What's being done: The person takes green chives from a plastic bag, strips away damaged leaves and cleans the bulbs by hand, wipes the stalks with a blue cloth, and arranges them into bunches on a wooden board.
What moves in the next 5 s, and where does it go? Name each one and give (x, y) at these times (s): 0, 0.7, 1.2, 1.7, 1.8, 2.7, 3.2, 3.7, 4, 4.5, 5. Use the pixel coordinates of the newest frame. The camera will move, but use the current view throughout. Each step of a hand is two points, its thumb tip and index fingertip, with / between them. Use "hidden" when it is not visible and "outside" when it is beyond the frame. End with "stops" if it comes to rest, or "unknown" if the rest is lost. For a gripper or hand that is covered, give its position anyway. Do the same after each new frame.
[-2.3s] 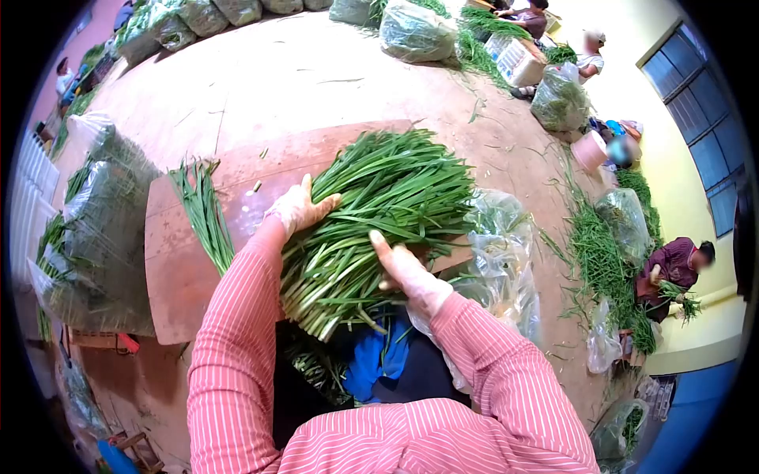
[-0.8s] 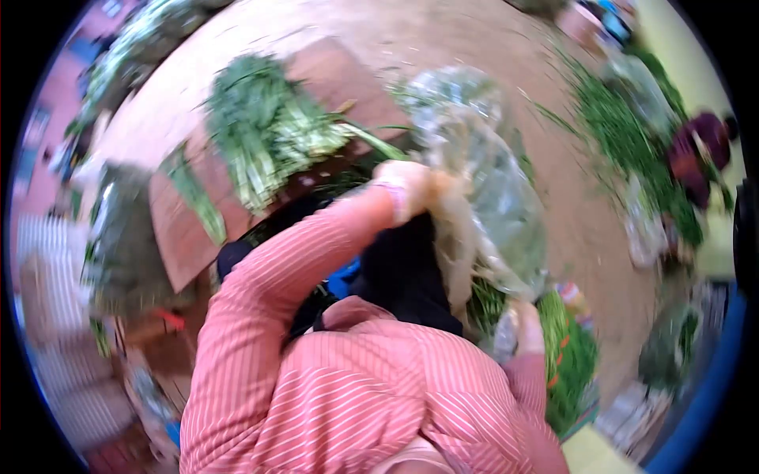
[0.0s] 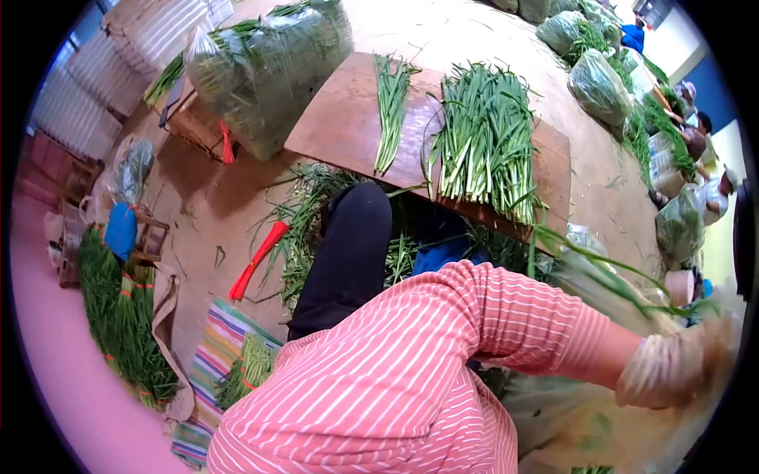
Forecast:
clear plastic bag of chives: (605, 397) (332, 256) (233, 190) (204, 202) (204, 204) (261, 215) (246, 213) (238, 203) stops
single chive stalk: hidden hidden hidden hidden hidden hidden hidden hidden hidden (432, 169) (398, 137)

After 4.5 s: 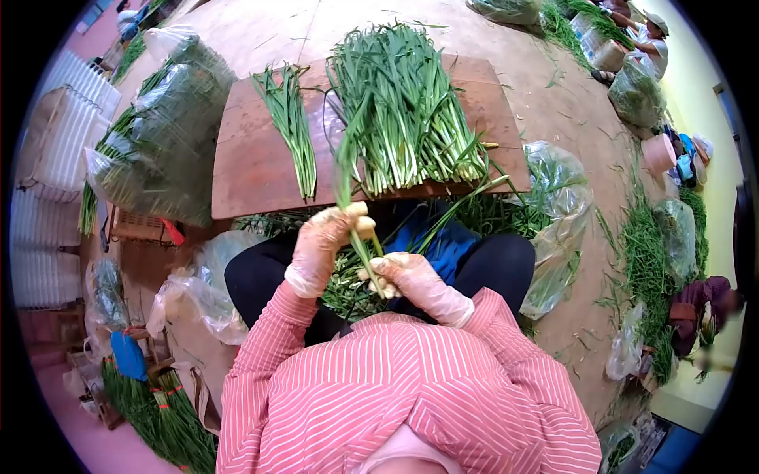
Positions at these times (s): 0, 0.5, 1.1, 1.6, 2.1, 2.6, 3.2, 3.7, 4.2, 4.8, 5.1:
single chive stalk: (347, 184) (297, 169) (280, 212) (252, 132) hidden hidden hidden hidden hidden hidden hidden
few chive stalks: hidden hidden hidden hidden hidden (268, 205) (298, 161) (320, 163) (312, 170) (316, 166) (316, 175)
left hand: (347, 211)/(360, 210) (306, 200)/(330, 189) (294, 213)/(308, 203) (268, 141)/(273, 140) (329, 140)/(329, 140) (232, 148)/(267, 118) (317, 157)/(340, 151) (332, 171)/(351, 186) (328, 167)/(348, 174) (329, 166)/(348, 173) (315, 170)/(340, 173)
right hand: (375, 261)/(365, 277) (344, 251)/(344, 261) (382, 267)/(390, 262) (384, 255)/(386, 233) (386, 182)/(400, 184) (376, 264)/(384, 261) (399, 171)/(418, 178) (364, 255)/(378, 257) (347, 198)/(351, 217) (350, 227)/(357, 235) (354, 223)/(348, 235)

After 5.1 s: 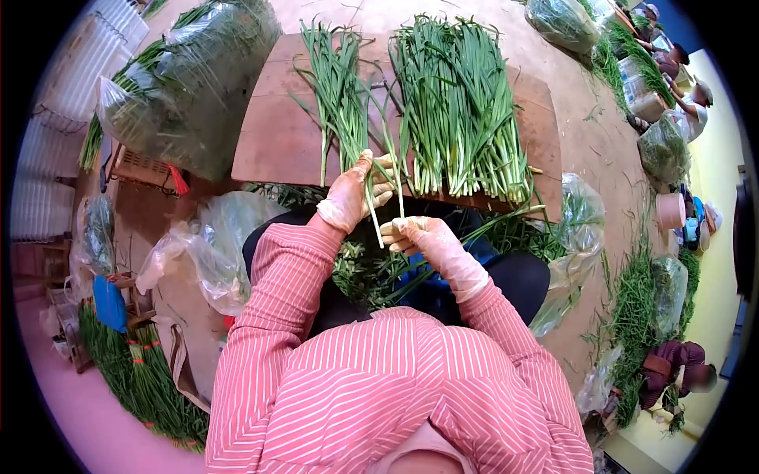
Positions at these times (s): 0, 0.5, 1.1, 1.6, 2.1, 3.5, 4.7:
large pile of chives: (457, 109) (457, 109) (457, 109) (457, 109) (458, 98) (525, 114) (525, 114)
few chive stalks: (370, 160) (376, 156) (269, 117) (321, 90) (313, 95) stops
thick bunch of chives: hidden hidden hidden hidden hidden (419, 109) (392, 117)
left hand: (368, 153)/(391, 163) (375, 161)/(377, 170) (289, 116)/(297, 115) (346, 105)/(302, 81) (472, 163)/(408, 124) (409, 156)/(430, 153) (396, 159)/(386, 153)
right hand: (400, 221)/(388, 231) (377, 239)/(380, 256) (368, 221)/(379, 225) (530, 167)/(552, 154) (477, 172)/(526, 133) (476, 153)/(471, 158) (439, 159)/(480, 114)

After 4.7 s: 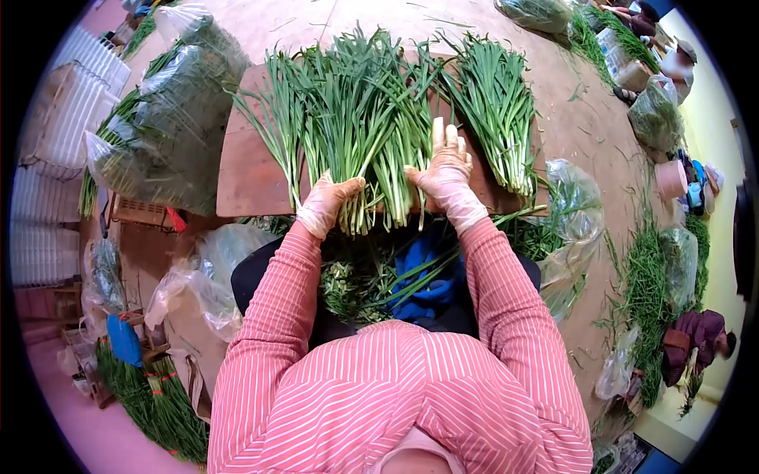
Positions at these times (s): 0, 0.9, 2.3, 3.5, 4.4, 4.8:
thick bunch of chives: (353, 136) (361, 121) (396, 188) (470, 64) (244, 250) (230, 289)
left hand: (361, 179)/(354, 173) (382, 183)/(360, 170) (389, 261)/(401, 247) (430, 159)/(377, 49) (230, 250)/(241, 225) (197, 299)/(196, 271)
right hand: (407, 170)/(443, 117) (385, 189)/(394, 138) (429, 148)/(394, 152) (425, 78)/(432, 59) (242, 383)/(187, 346) (314, 271)/(330, 198)

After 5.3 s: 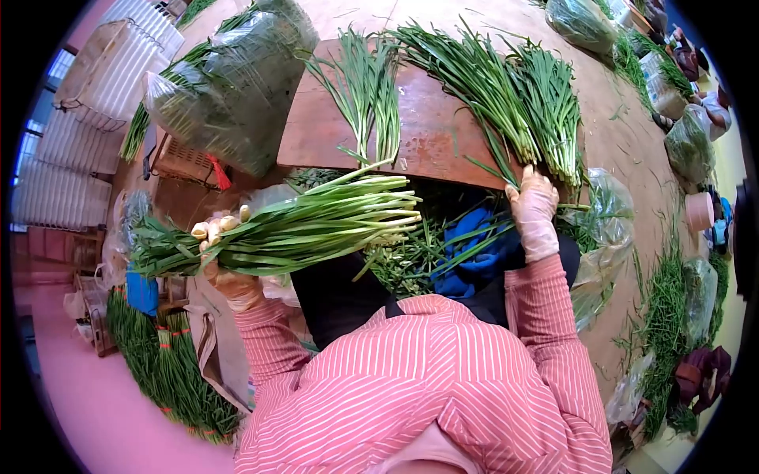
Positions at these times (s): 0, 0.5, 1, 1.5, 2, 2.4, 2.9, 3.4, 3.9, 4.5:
thick bunch of chives: (285, 231) (303, 229) (316, 199) (313, 200) (309, 195) (314, 203) (308, 204) (309, 218) (315, 212) (308, 210)
left hand: (205, 248)/(200, 233) (240, 229)/(234, 216) (237, 205)/(236, 186) (242, 203)/(247, 182) (232, 205)/(233, 187) (241, 204)/(239, 183) (229, 205)/(228, 187) (234, 205)/(239, 185) stops
right hand: (511, 177)/(527, 173) (412, 180)/(409, 185) (423, 194)/(414, 187) (403, 218)/(392, 206) (463, 192)/(461, 166) (421, 196)/(416, 189) (493, 160)/(481, 155) (430, 193)/(422, 188) (444, 191)/(432, 163) (412, 205)/(404, 188)

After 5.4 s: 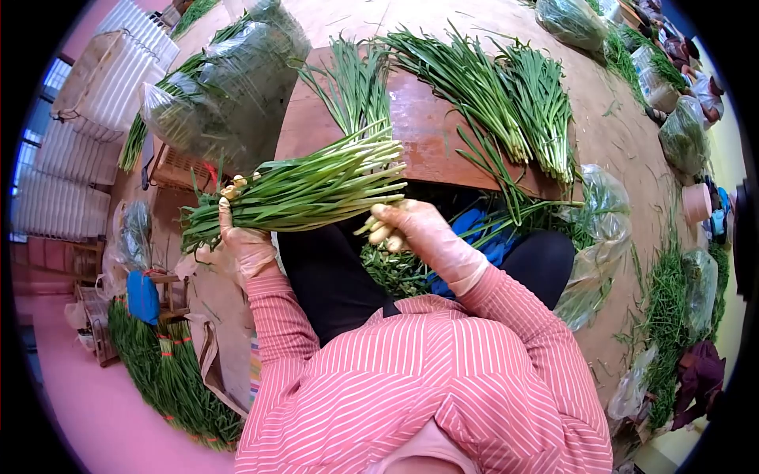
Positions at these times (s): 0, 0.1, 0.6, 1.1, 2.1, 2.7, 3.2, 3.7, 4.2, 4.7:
thick bunch of chives: (299, 192) (295, 190) (305, 198) (314, 207) (357, 134) (434, 130) (433, 135) (423, 134) (430, 134) (431, 134)
left hand: (220, 202)/(231, 180) (218, 203)/(229, 184) (224, 201)/(232, 184) (224, 197)/(232, 180) (336, 84)/(345, 86) (420, 80)/(393, 80) (386, 194)/(360, 196) (436, 176)/(460, 180) (446, 180)/(459, 180) (447, 182)/(461, 186)
right hand: (378, 207)/(374, 225) (411, 194)/(404, 204) (410, 183)/(407, 186) (393, 222)/(383, 186) (378, 259)/(401, 179) (419, 209)/(402, 209) (427, 207)/(408, 209) (433, 213)/(421, 232) (434, 223)/(441, 209) (448, 209)/(455, 212)

